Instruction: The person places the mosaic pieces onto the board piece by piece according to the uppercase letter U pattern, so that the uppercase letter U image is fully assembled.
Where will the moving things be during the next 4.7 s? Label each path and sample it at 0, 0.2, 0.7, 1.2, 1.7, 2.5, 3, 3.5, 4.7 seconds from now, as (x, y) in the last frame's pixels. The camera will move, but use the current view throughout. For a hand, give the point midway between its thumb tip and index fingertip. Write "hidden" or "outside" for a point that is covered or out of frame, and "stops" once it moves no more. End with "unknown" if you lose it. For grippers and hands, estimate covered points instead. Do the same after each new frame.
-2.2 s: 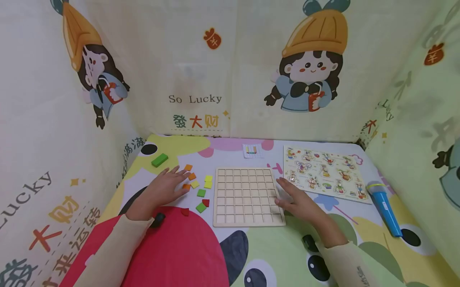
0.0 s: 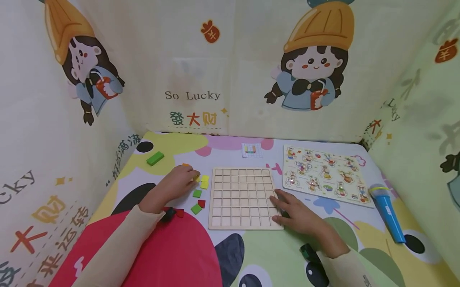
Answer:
yellow square tile: (198, 179) (207, 178) (221, 179) (226, 178) stops
yellow square tile: (204, 185) (204, 185) hidden hidden hidden hidden (206, 185) (206, 185) (222, 181)
left hand: (197, 182) (206, 181) (219, 181) (226, 180) (227, 180) (214, 180) (204, 187) (206, 189) (222, 184)

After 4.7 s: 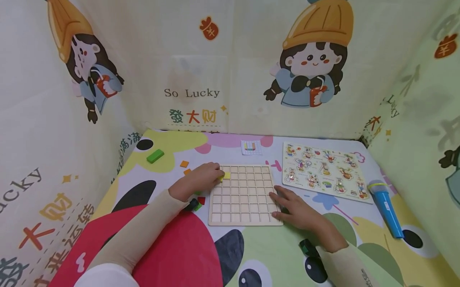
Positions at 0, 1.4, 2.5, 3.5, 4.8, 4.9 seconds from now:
yellow square tile: (208, 173) (208, 173) (208, 173) (209, 174) (226, 190) (226, 190)
left hand: (221, 181) (227, 185) (208, 176) (208, 176) (225, 193) (226, 193)

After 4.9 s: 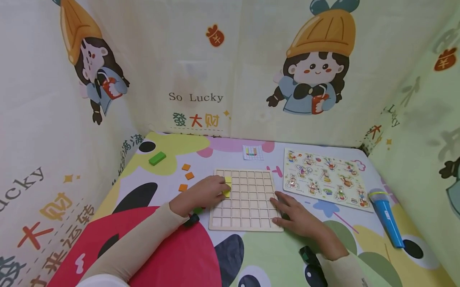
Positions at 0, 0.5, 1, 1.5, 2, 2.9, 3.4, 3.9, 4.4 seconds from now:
left hand: (227, 197) (226, 198) (226, 198) (217, 198) (211, 205) (207, 205) (203, 209) (206, 205) (207, 203)

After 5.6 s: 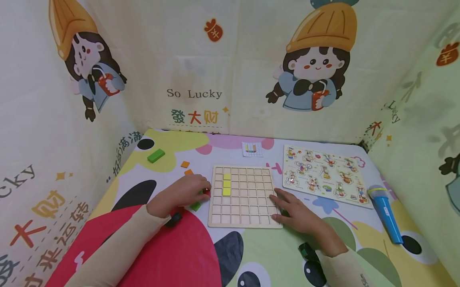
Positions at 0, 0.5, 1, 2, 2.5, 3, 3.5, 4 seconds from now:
red quarter-circle tile: (206, 191) (216, 194) (223, 197) (227, 198) stops
left hand: (207, 198) (217, 200) (224, 204) (229, 204) (225, 202) (208, 201) (201, 208) (198, 210)

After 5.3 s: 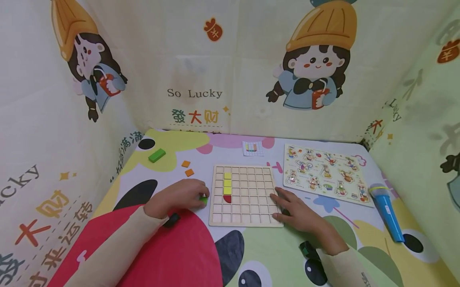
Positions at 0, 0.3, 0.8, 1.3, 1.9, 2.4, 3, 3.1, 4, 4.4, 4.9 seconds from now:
green square tile: (203, 199) (208, 198) (215, 192) (219, 190) (228, 192) (233, 196) (237, 198) stops
left hand: (205, 205) (210, 203) (217, 198) (220, 196) (229, 199) (234, 202) (239, 202) (239, 202) (239, 202) (239, 203) (226, 199)

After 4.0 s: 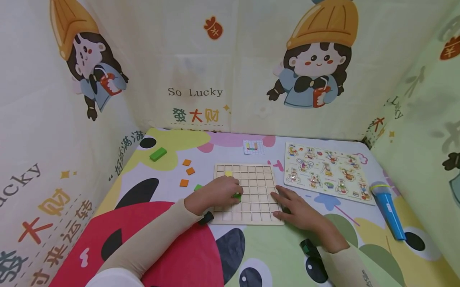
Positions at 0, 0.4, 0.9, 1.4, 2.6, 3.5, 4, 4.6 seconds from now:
green square tile: (198, 187) (198, 187) (198, 187) (198, 187) (199, 187) (217, 184) (230, 188) (242, 193)
left hand: (240, 201) (240, 202) (227, 197) (210, 192) (200, 190) (218, 188) (232, 193) (243, 198)

